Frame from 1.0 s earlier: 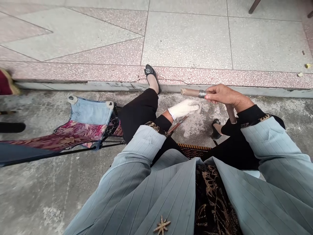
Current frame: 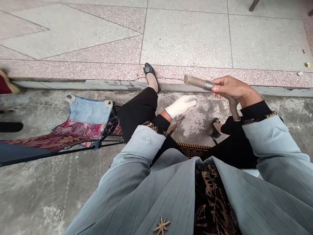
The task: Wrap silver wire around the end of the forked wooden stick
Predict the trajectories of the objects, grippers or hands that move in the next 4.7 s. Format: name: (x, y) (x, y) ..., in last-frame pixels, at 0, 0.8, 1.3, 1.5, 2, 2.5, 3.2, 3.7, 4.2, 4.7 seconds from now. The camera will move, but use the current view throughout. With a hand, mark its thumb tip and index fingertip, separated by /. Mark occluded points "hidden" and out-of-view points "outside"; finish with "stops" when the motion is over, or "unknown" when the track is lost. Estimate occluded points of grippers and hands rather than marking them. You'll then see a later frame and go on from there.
forked wooden stick with silver wire wrapping: (211, 87) (203, 111) (207, 86) (206, 89) (205, 112) (209, 99) (205, 108) (208, 97) (204, 94) (202, 112)
left hand: (200, 103)/(197, 108) (196, 109)/(193, 111) (199, 103)/(195, 108) (197, 107)/(195, 111) (196, 109)/(197, 110) (197, 105)/(197, 107) (196, 110)/(196, 112) (200, 103)/(197, 107) (199, 107)/(197, 110) (196, 108)/(196, 111)
right hand: (208, 94)/(211, 96) (204, 115)/(206, 115) (201, 90)/(205, 93) (203, 93)/(206, 94) (206, 115)/(208, 116) (206, 104)/(202, 103) (204, 111)/(206, 110) (205, 101)/(205, 104) (202, 98)/(205, 98) (201, 117)/(203, 116)

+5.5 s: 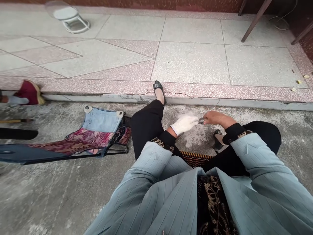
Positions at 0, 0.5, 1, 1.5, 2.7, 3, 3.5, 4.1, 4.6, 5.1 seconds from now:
forked wooden stick with silver wire wrapping: (203, 120) (205, 115) (205, 108) (207, 124) (207, 124) (208, 114) (206, 111) (208, 117) (207, 109) (206, 118)
left hand: (197, 123)/(197, 125) (197, 117)/(197, 118) (198, 119)/(198, 122) (197, 120)/(197, 122) (198, 121)/(199, 124) (203, 122)/(200, 125) (200, 122)/(198, 125) (199, 115)/(200, 115) (200, 120)/(201, 121) (200, 122)/(200, 121)
right hand: (204, 124)/(206, 123) (204, 119)/(202, 118) (202, 112)/(204, 113) (208, 129)/(207, 128) (208, 129)/(210, 129) (207, 119)/(207, 119) (205, 114)/(207, 114) (207, 121)/(205, 121) (205, 111)/(207, 113) (207, 120)/(212, 122)

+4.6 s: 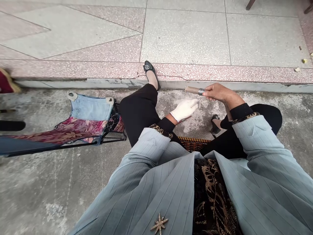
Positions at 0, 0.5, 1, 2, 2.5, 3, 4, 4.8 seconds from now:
forked wooden stick with silver wire wrapping: (204, 93) (203, 103) (203, 105) (202, 106) (202, 94) (202, 103) (204, 92) (204, 107)
left hand: (197, 105)/(198, 106) (196, 108)/(196, 106) (194, 103)/(196, 103) (191, 100)/(192, 102) (197, 102)/(197, 107) (194, 105)/(194, 107) (197, 104)/(196, 109) (195, 105)/(196, 108)
right hand: (201, 95)/(204, 98) (204, 106)/(209, 107) (203, 109)/(199, 108) (203, 112)/(198, 110) (200, 98)/(196, 95) (204, 106)/(203, 104) (201, 96)/(198, 94) (206, 112)/(204, 112)

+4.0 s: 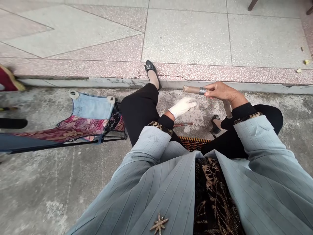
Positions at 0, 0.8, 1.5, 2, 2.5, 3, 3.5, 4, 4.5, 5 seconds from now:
forked wooden stick with silver wire wrapping: (205, 92) (204, 107) (206, 89) (203, 105) (206, 97) (204, 92) (207, 104) (207, 88) (205, 110) (206, 94)
right hand: (202, 96)/(199, 94) (206, 112)/(204, 112) (204, 93)/(203, 91) (205, 109)/(201, 108) (205, 102)/(198, 99) (204, 97)/(202, 93) (207, 109)/(199, 107) (204, 92)/(202, 89) (206, 113)/(202, 112) (204, 99)/(200, 96)

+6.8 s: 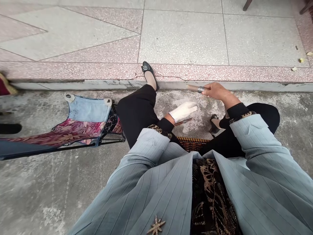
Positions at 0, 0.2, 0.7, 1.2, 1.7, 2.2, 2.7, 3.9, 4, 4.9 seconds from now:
forked wooden stick with silver wire wrapping: (203, 90) (203, 102) (204, 93) (203, 94) (203, 105) (204, 92) (204, 110) (205, 104) (205, 101) (204, 97)
left hand: (198, 108)/(197, 112) (196, 106)/(195, 110) (196, 103)/(196, 107) (197, 108)/(197, 111) (195, 104)/(195, 106) (195, 107)/(195, 110) (194, 105)/(196, 107) (195, 103)/(196, 105) (197, 102)/(196, 104) (196, 105)/(196, 109)
right hand: (202, 95)/(201, 94) (204, 105)/(203, 104) (202, 98)/(198, 96) (202, 97)/(202, 95) (204, 109)/(200, 108) (203, 95)/(203, 94) (206, 113)/(201, 113) (206, 108)/(200, 108) (205, 106)/(199, 105) (204, 101)/(205, 100)

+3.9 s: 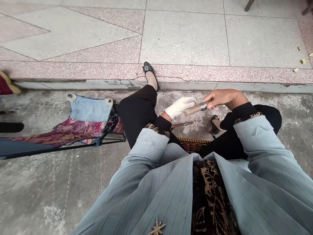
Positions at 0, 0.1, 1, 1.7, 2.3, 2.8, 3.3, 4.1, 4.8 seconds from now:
forked wooden stick with silver wire wrapping: (206, 105) (206, 102) (205, 98) (204, 93) (205, 100) (206, 88) (204, 95) (204, 93) (204, 110)
left hand: (196, 104)/(196, 106) (197, 103)/(197, 104) (197, 106)/(196, 110) (200, 106)/(197, 110) (198, 109)/(196, 113) (199, 102)/(197, 108) (196, 107)/(196, 109) (202, 103)/(198, 110) (196, 111)/(195, 114)
right hand: (207, 110)/(200, 109) (206, 107)/(200, 106) (205, 101)/(206, 101) (201, 97)/(201, 96) (205, 104)/(208, 104) (201, 93)/(205, 94) (204, 99)/(205, 99) (200, 96)/(201, 96) (205, 114)/(209, 113)

